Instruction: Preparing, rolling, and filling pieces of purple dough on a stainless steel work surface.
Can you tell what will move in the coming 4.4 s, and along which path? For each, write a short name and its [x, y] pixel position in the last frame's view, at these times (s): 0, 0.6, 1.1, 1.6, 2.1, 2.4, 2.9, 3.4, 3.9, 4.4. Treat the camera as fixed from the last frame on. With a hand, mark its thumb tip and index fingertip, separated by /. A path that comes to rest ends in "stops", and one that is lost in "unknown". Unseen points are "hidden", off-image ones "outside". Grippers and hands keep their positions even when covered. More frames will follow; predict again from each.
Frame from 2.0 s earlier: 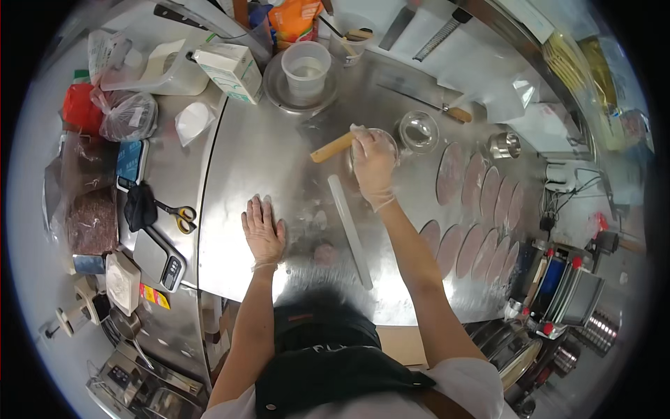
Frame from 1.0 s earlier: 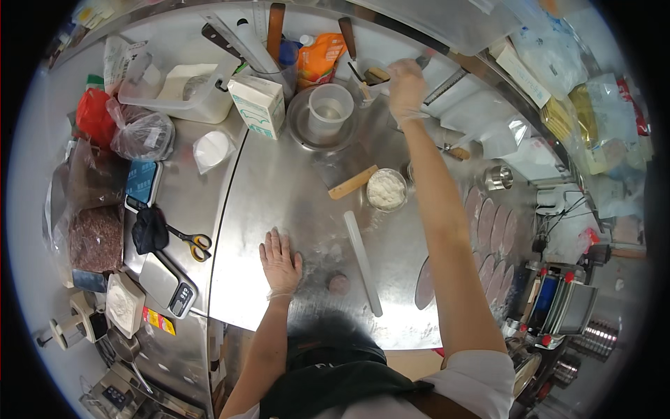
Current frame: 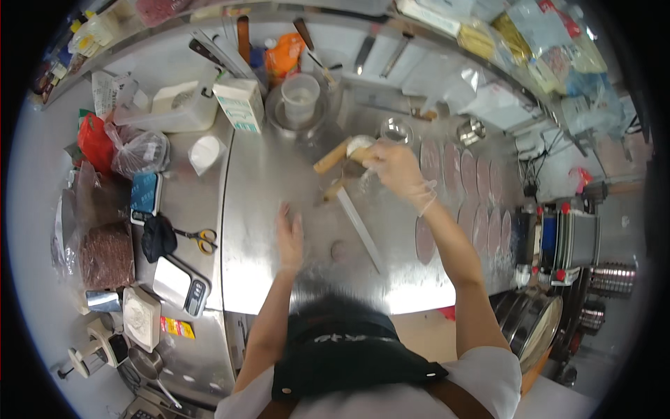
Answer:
wooden-handled pastry brush: [351, 170] [373, 241] [362, 193] [320, 87] [314, 91] [314, 92] [329, 109] [422, 219] [421, 211] [448, 205]
wide stainless steel bowl: [297, 109] [297, 109] [297, 109] [297, 109] [297, 109] [301, 111] [312, 124] [380, 216] [375, 202] [396, 207]
translucent plastic cup: [299, 96] [299, 96] [299, 96] [299, 96] [299, 96] [299, 96] [320, 112] [395, 212] [389, 199] [414, 204]
left hand: [304, 220]/[286, 203] [360, 209]/[373, 205] [326, 171]/[344, 166] [293, 119]/[281, 113] [301, 138]/[291, 128] [294, 127]/[292, 129] [293, 143]/[296, 145] [353, 229]/[355, 227] [355, 218]/[350, 207] [416, 220]/[405, 177]
right hand: [369, 158]/[371, 153] [375, 256]/[381, 238] [373, 200]/[368, 191] [329, 86]/[331, 88] [315, 88]/[320, 90] [316, 88]/[321, 90] [335, 109]/[338, 107] [431, 222]/[431, 215] [421, 220]/[422, 207] [458, 198]/[454, 200]

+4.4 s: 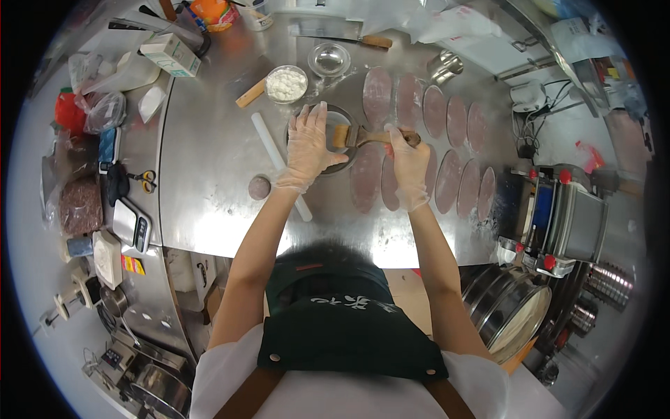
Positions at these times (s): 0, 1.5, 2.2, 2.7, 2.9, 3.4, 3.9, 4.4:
wooden-handled pastry brush: [375, 136] [410, 70] [406, 85] [442, 75] [420, 93] [435, 130] [437, 145] [401, 136]
left hand: [346, 155]/[324, 103] [221, 224]/[209, 217] [235, 225]/[226, 213] [235, 231]/[226, 218] [238, 229]/[229, 215] [244, 223]/[238, 210] [251, 226]/[245, 213] [365, 238]/[373, 220]
right hand: [392, 129]/[390, 132] [416, 65]/[416, 72] [415, 75]/[415, 79] [448, 72]/[447, 75] [432, 78]/[430, 81] [432, 148]/[430, 135] [437, 157]/[439, 147] [412, 137]/[407, 133]

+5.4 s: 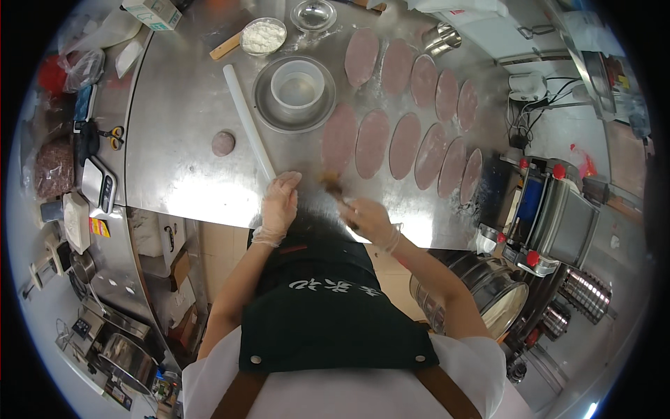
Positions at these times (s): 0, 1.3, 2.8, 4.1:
wooden-handled pastry brush: [340, 199] [359, 85] [388, 120] [431, 74]
left hand: [295, 193]/[301, 177] [321, 109]/[293, 51] [312, 203]/[319, 193] [322, 219]/[326, 209]
right hand: [345, 216]/[338, 205] [377, 79]/[376, 82] [401, 113]/[398, 116] [450, 61]/[447, 64]

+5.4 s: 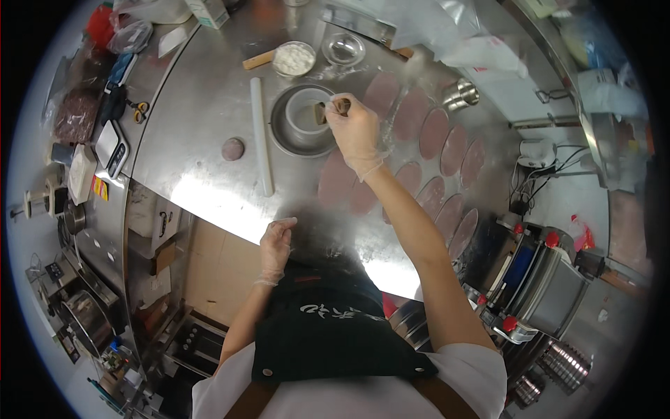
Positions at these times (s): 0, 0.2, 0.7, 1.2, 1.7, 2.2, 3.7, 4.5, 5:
wooden-handled pastry brush: [332, 110] [334, 108] [375, 122] [433, 188] [410, 195] [451, 174] [421, 250] [332, 111] [367, 117]
left hand: [289, 231]/[294, 221] [269, 226]/[269, 215] [326, 132]/[312, 80] [301, 150]/[281, 112] [277, 214]/[268, 192] [302, 226]/[296, 204] [343, 232]/[355, 216] [269, 201]/[266, 181] [333, 134]/[317, 74]
right hand: [333, 107]/[336, 104] [344, 103]/[347, 102] [395, 118]/[394, 119] [453, 186]/[450, 181] [434, 181]/[429, 179] [454, 184]/[450, 182] [414, 268]/[423, 257] [331, 107]/[336, 104] [386, 114]/[384, 117]

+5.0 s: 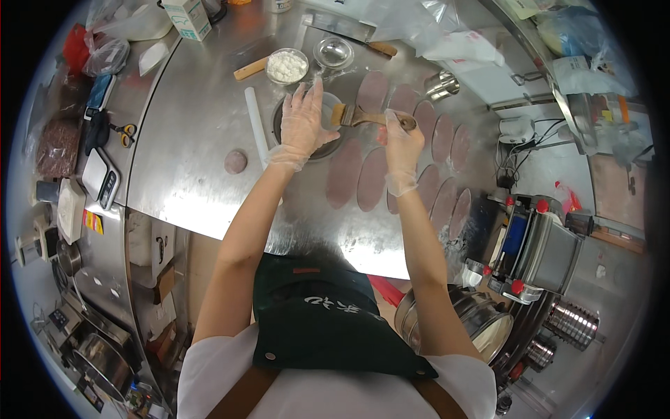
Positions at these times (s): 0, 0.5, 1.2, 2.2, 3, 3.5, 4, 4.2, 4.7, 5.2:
wooden-handled pastry brush: [372, 117] [382, 122] [458, 150] [477, 117] [481, 133] [471, 169] [453, 218] [445, 221] [445, 244] [439, 235]
left hand: [336, 136]/[318, 79] [335, 133]/[319, 78] [312, 191]/[298, 163] [317, 226]/[311, 198] [329, 221]/[325, 194] [340, 223]/[343, 199] [353, 235]/[356, 216] [357, 237]/[362, 219] [353, 247]/[359, 230] [353, 239]/[360, 225]
right hand: [389, 113]/[387, 115] [403, 120]/[400, 121] [475, 142]/[469, 143] [483, 117]/[478, 119] [487, 142]/[488, 137] [469, 183]/[474, 175] [447, 235]/[454, 224] [444, 236]/[449, 226] [446, 250]/[451, 241] [435, 254]/[441, 244]

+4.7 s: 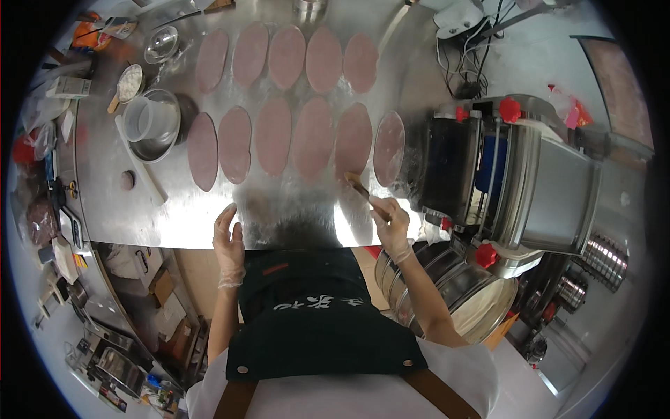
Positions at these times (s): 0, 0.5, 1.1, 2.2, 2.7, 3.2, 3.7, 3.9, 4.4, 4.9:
wooden-handled pastry brush: [367, 196] [353, 186] [150, 107] [177, 88] [186, 86] [420, 152] [401, 141] [426, 97] [427, 116] [416, 104]
translucent plastic cup: [143, 119] [143, 119] [143, 119] [143, 119] [161, 109] [144, 115] stops
left hand: [238, 225]/[235, 207] [237, 217]/[236, 200] [177, 239]/[170, 225] [161, 198]/[135, 182] [176, 122]/[147, 85] [165, 170]/[143, 153] [198, 214]/[182, 197] [209, 212]/[195, 192] [214, 211]/[202, 191] [209, 225]/[197, 206]
right hand: [373, 204]/[373, 191] [356, 212]/[356, 199] [153, 105]/[157, 95] [185, 74]/[190, 74] [198, 70]/[202, 74] [424, 129]/[421, 131] [414, 117]/[410, 120] [437, 99]/[431, 100] [436, 114]/[432, 113] [428, 91]/[427, 90]

